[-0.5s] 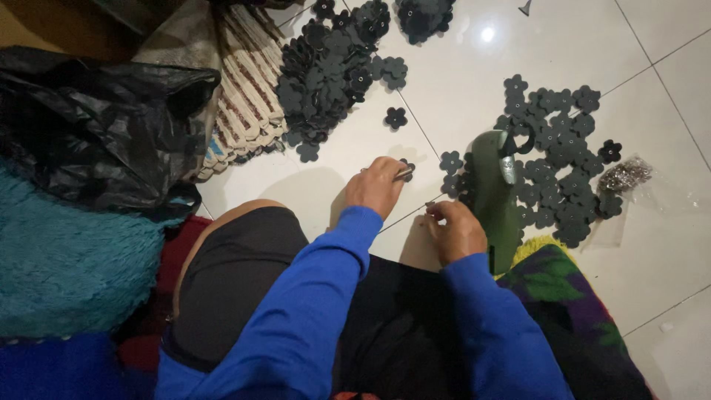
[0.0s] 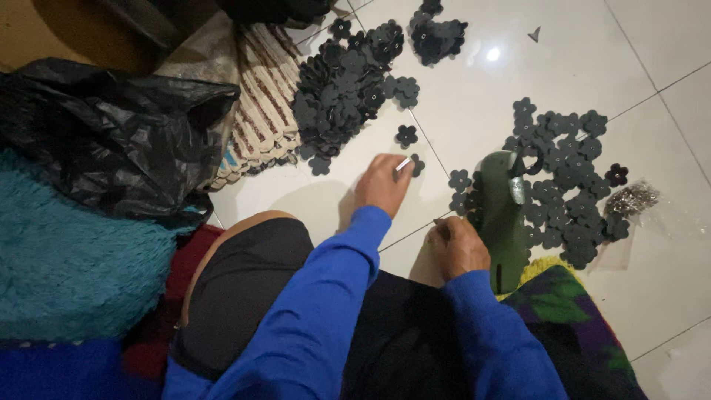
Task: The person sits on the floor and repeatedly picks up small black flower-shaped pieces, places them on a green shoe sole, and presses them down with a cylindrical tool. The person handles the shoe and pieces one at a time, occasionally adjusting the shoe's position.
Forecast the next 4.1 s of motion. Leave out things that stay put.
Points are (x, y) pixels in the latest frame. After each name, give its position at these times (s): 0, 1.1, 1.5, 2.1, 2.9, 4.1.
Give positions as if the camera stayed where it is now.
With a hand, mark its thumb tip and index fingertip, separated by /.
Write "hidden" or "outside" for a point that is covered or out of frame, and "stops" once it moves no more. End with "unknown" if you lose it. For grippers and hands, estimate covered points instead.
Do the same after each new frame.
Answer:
cylindrical metal tool: (403, 163) (390, 128) (395, 152) (384, 210) (405, 218) (409, 224)
black flower piece: (405, 136) (404, 137) (418, 171) (407, 215) (422, 223) (426, 224)
left hand: (411, 165)/(405, 160) (405, 140)/(395, 138) (416, 173)/(403, 156) (407, 215)/(397, 215) (418, 226)/(418, 226) (420, 231)/(422, 223)

